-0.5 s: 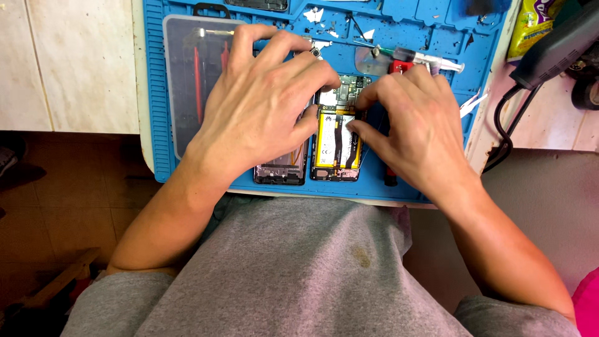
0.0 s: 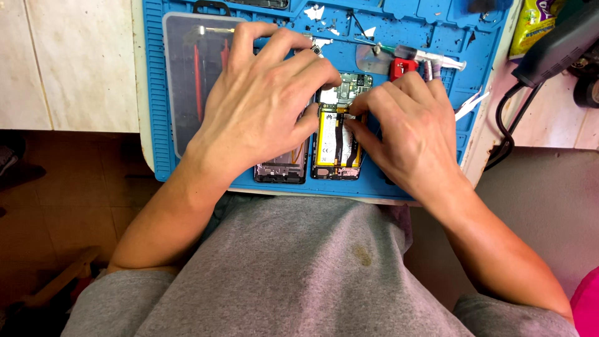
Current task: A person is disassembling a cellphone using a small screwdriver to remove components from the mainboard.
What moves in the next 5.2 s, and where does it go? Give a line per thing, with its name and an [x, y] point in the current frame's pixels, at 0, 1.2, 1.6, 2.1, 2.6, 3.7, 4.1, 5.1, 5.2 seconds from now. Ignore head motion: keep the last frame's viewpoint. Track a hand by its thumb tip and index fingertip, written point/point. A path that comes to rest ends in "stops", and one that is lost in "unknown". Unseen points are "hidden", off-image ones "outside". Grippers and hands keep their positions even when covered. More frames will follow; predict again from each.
left hand: [304, 99]/[325, 85] [313, 100]/[329, 85] stops
right hand: [349, 116]/[363, 111] [390, 119]/[399, 113] [347, 143]/[359, 116] [344, 132]/[356, 104] [347, 130]/[356, 107] [346, 122]/[359, 110] [349, 113]/[359, 105] [356, 115]/[357, 106] [357, 114]/[357, 108]

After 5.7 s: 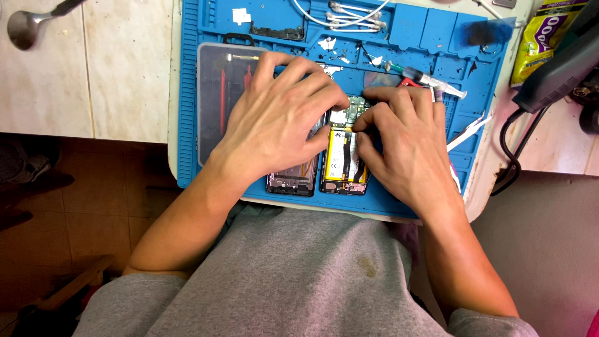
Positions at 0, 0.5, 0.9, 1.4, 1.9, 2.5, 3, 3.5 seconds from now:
left hand: [322, 122]/[338, 107] [324, 123]/[339, 105] [326, 122]/[339, 105] [329, 123]/[340, 106] [329, 122]/[340, 104] [329, 125]/[340, 105] [332, 120]/[340, 104] [335, 121]/[344, 103]
right hand: [361, 134]/[363, 127] [366, 128]/[366, 119] [383, 140]/[374, 133] [372, 144]/[368, 122] [368, 144]/[366, 123] [379, 146]/[395, 115] [371, 169]/[390, 134] [409, 154]/[418, 148]

